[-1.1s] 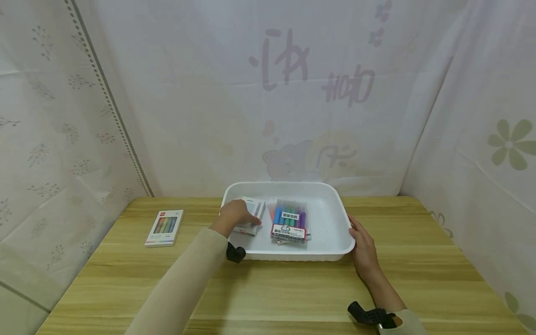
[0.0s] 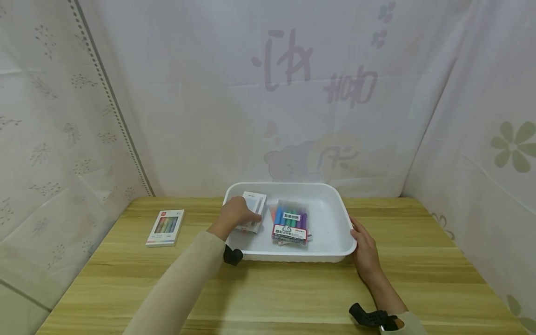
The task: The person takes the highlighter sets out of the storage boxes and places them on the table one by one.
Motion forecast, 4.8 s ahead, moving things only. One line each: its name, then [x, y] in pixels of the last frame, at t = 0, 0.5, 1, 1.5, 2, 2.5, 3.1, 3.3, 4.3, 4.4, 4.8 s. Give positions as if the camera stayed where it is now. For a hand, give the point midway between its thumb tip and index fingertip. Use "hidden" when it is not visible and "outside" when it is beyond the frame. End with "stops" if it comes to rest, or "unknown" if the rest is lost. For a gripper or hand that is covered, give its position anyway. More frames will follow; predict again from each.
white highlighter box with pale blue picture: [253, 210] [254, 207] [251, 206] [243, 202] [221, 194] [207, 200] [202, 213] [202, 216] [198, 223] stops
left hand: [262, 217] [264, 215] [261, 214] [254, 208] [230, 199] [217, 206] [212, 221] [212, 223] [208, 233] stops

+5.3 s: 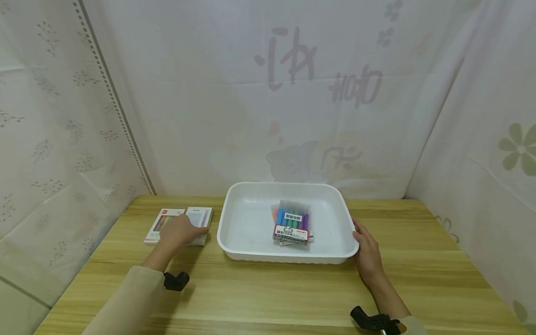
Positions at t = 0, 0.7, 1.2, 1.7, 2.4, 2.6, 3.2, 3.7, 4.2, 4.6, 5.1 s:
white highlighter box with red logo and multicolor picture: [161, 224] [158, 222] [151, 221] [149, 221] [147, 220] [144, 220] [139, 221] [134, 221] [129, 223] stops
white highlighter box with pale blue picture: [198, 224] [193, 225] [186, 223] [183, 223] [181, 223] [178, 223] [174, 222] [168, 222] [163, 222] [159, 223] [159, 223]
left hand: [207, 236] [200, 235] [192, 236] [189, 236] [186, 234] [183, 234] [179, 235] [175, 234] [169, 234] [165, 234] [163, 233]

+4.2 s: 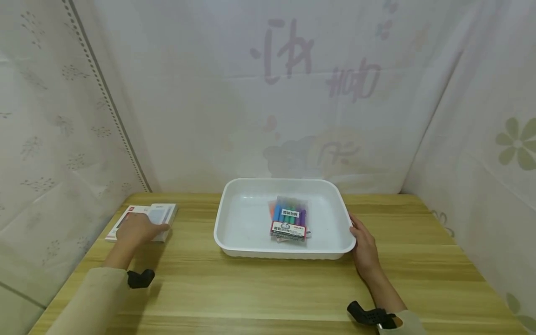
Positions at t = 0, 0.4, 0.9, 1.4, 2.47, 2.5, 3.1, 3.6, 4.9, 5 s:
left hand: [165, 232] [161, 232] [159, 230] [175, 204] [237, 198] [238, 199] [256, 203] [267, 206] [282, 217] [282, 219]

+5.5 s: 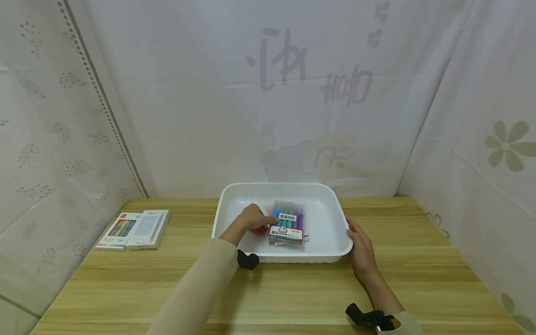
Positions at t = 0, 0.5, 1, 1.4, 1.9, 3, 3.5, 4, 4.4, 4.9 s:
clear pack of blue, green and purple highlighters: [286, 224] [286, 224] [283, 223] [280, 224] [280, 223] [265, 212] [245, 205] [223, 201] [204, 201] [189, 210]
left hand: [282, 226] [282, 226] [280, 225] [278, 214] [278, 214] [263, 200] [241, 195] [217, 192] [198, 194] [183, 203]

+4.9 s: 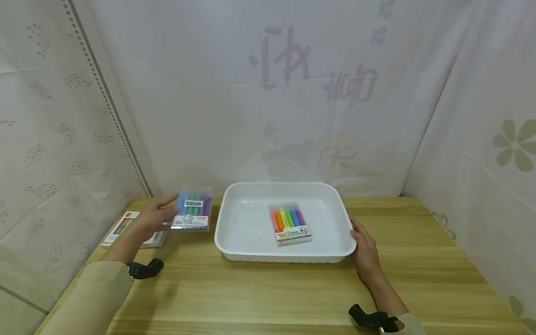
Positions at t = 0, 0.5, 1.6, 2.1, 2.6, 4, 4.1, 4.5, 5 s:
clear pack of blue, green and purple highlighters: [193, 209] [191, 220] [189, 229] [189, 229] [189, 229] [186, 227] [186, 227] [177, 228] [177, 228]
left hand: [186, 202] [184, 209] [188, 226] [189, 227] [189, 230] [200, 231] [200, 229] [220, 210] [265, 213]

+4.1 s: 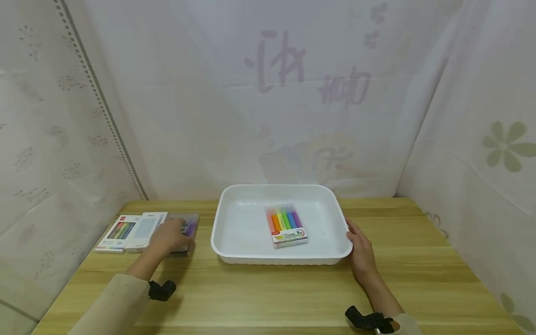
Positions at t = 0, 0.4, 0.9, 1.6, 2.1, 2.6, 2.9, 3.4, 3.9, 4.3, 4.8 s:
clear pack of neon rainbow highlighters: [286, 226] [286, 226] [286, 226] [286, 226] [286, 226] [289, 226] [290, 227] [290, 228] [292, 232] [293, 234] [294, 236]
left hand: [196, 232] [217, 212] [262, 215] [276, 216] [282, 221] [285, 219] [286, 222] [287, 220] [290, 222] [292, 225] [294, 227]

